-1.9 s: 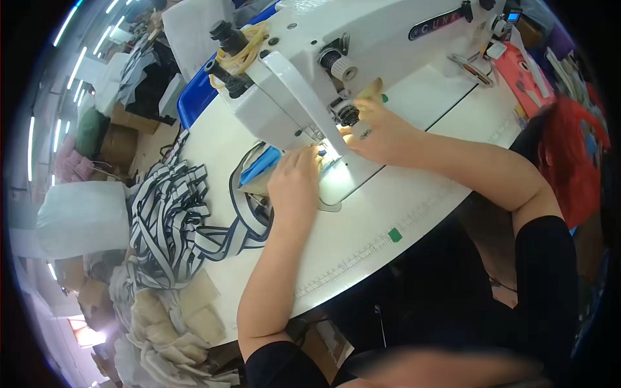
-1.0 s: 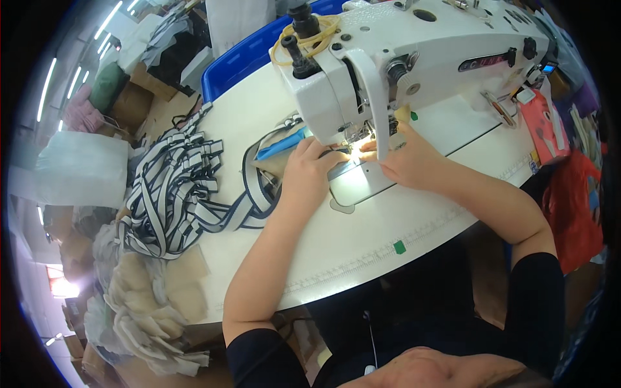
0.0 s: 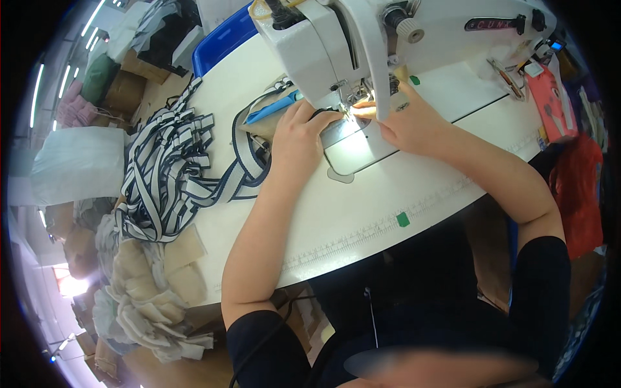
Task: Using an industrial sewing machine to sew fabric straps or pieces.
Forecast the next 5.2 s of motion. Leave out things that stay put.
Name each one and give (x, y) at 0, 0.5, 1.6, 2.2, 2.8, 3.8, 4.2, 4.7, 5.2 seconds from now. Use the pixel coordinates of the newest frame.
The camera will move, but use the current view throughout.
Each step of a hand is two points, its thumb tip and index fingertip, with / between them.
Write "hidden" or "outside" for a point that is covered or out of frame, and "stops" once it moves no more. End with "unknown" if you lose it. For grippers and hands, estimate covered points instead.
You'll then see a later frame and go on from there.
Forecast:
beige and blue fabric piece with striped strap: (274, 110) (259, 120) (252, 133) (120, 167) (95, 42) (246, 26) stops
navy and white striped strap with buckle: hidden hidden hidden hidden hidden (154, 227) (173, 233) (211, 228) (224, 227)
left hand: (316, 130)/(334, 117) (301, 129)/(312, 114) (274, 172)/(263, 160) (72, 153)/(77, 143) unknown

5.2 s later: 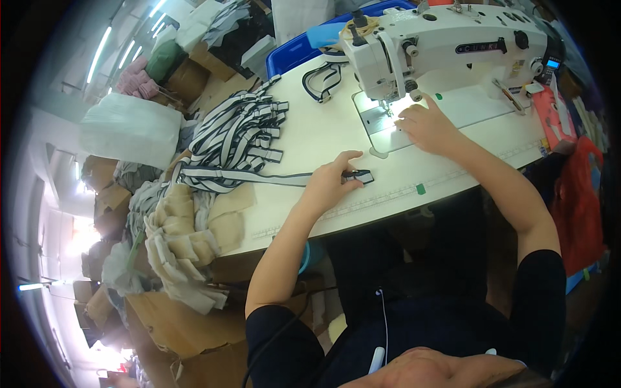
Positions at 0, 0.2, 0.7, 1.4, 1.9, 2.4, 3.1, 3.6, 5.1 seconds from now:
navy and white striped strap with buckle: (281, 179) (281, 181) (274, 179) (286, 163) (300, 163) (313, 155) (303, 153) stops
left hand: (361, 186)/(358, 158) (360, 188)/(357, 151) (344, 179)/(342, 171) (343, 161)/(341, 157) (323, 168)/(323, 164) (313, 173)/(312, 157) (315, 170)/(308, 151) (315, 169)/(308, 151) (358, 181)/(359, 161)
right hand: (408, 130)/(400, 124) (383, 168)/(377, 154) (367, 171)/(373, 165) (385, 152)/(386, 143) (418, 148)/(419, 143) unknown

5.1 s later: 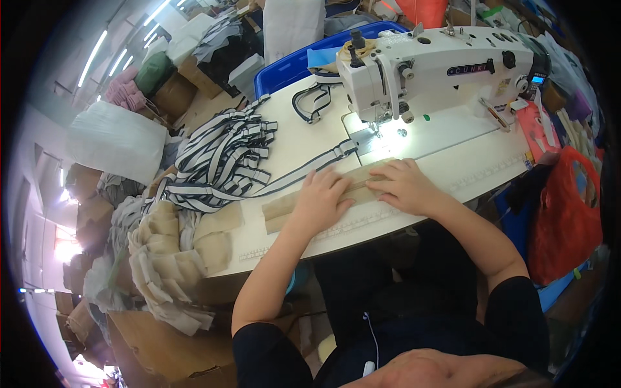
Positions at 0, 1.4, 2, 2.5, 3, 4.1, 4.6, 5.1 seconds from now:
navy and white striped strap with buckle: (279, 183) (291, 165) (297, 181) (304, 175) (302, 173) (306, 167) stops
beige fabric strip with zipper: (330, 197) (331, 191) (325, 188) (324, 186) (320, 185) (317, 180) stops
left hand: (348, 202)/(350, 183) (303, 129)/(313, 124) (381, 179)/(381, 164) (379, 181)/(382, 167) (377, 179)/(381, 166) (377, 171)/(376, 157) stops
right hand: (382, 201)/(371, 187) (401, 195)/(391, 178) (399, 195)/(392, 177) (405, 186)/(403, 179) (402, 184)/(404, 176) (396, 180)/(392, 177) (396, 179)/(394, 176) (399, 172)/(397, 171)

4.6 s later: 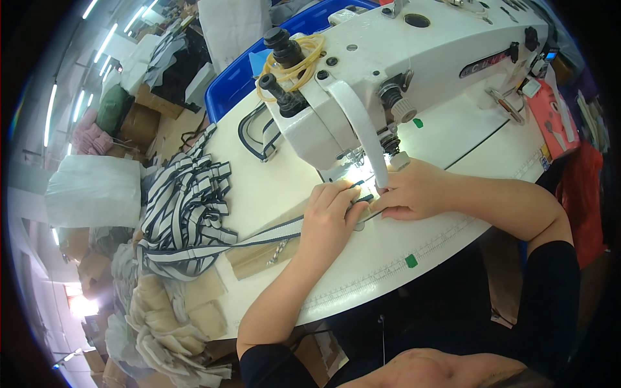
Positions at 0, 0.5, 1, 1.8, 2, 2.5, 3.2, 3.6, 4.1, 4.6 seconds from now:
navy and white striped strap with buckle: (270, 235) (267, 234) (267, 234) (269, 232) (270, 231) (269, 233) (269, 230) (270, 227) (269, 219) (271, 221)
beige fabric strip with zipper: (290, 242) (288, 241) (288, 241) (288, 241) (287, 240) (286, 241) (288, 236) (287, 234) stops
left hand: (363, 206)/(357, 191) (358, 209)/(356, 192) (359, 209)/(356, 192) (355, 210)/(358, 193) (356, 209)/(359, 194) (354, 212)/(360, 195) (352, 204)/(358, 187) (354, 203)/(360, 188) (348, 192)/(351, 178) (353, 194)/(358, 180)
right hand: (387, 216)/(383, 213) (390, 207)/(387, 206) (393, 194)/(375, 197) (393, 193)/(377, 196) (392, 194)/(376, 196) (388, 192)/(375, 192) (393, 189)/(375, 183) (395, 190)/(377, 185) (390, 180)/(369, 173) (394, 180)/(374, 176)

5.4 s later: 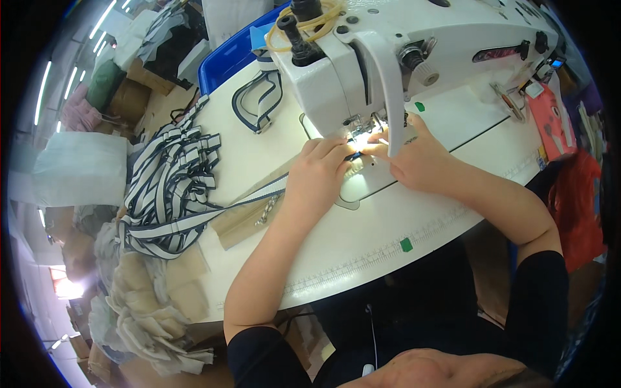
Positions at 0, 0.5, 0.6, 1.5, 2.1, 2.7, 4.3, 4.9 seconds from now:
navy and white striped strap with buckle: (264, 192) (264, 192) (264, 193) (262, 192) (259, 185) (255, 178) (251, 244) (251, 244)
beige fabric strip with zipper: (278, 201) (278, 202) (277, 203) (276, 204) (273, 195) (271, 187) (283, 242) (283, 242)
left hand: (349, 166)/(349, 153) (349, 172)/(352, 161) (350, 172)/(352, 162) (343, 168)/(350, 159) (343, 162)/(349, 155) (339, 152)/(345, 143) outside unknown
right hand: (391, 160)/(371, 152) (395, 156)/(376, 153) (393, 159)/(374, 159) (395, 165)/(375, 165) (393, 164)/(375, 160) (391, 164)/(368, 153) (384, 165)/(376, 164) (376, 163)/(371, 162)

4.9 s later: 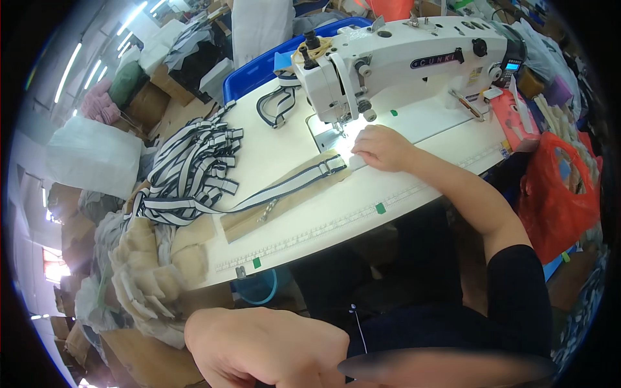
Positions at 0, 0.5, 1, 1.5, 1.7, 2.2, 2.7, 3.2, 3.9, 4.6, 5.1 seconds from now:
navy and white striped strap with buckle: (258, 199) (258, 199) (258, 199) (258, 199) (258, 199) (258, 199) (258, 199) (258, 199) (258, 199) (254, 206) (240, 209)
beige fabric strip with zipper: (283, 199) (283, 199) (283, 199) (283, 199) (283, 199) (283, 199) (283, 199) (283, 199) (283, 199) (263, 212) (269, 207)
left hand: outside outside outside outside outside outside outside/(351, 331) outside/(443, 387) outside/(465, 381) (304, 184)/(301, 171) (310, 185)/(312, 169)

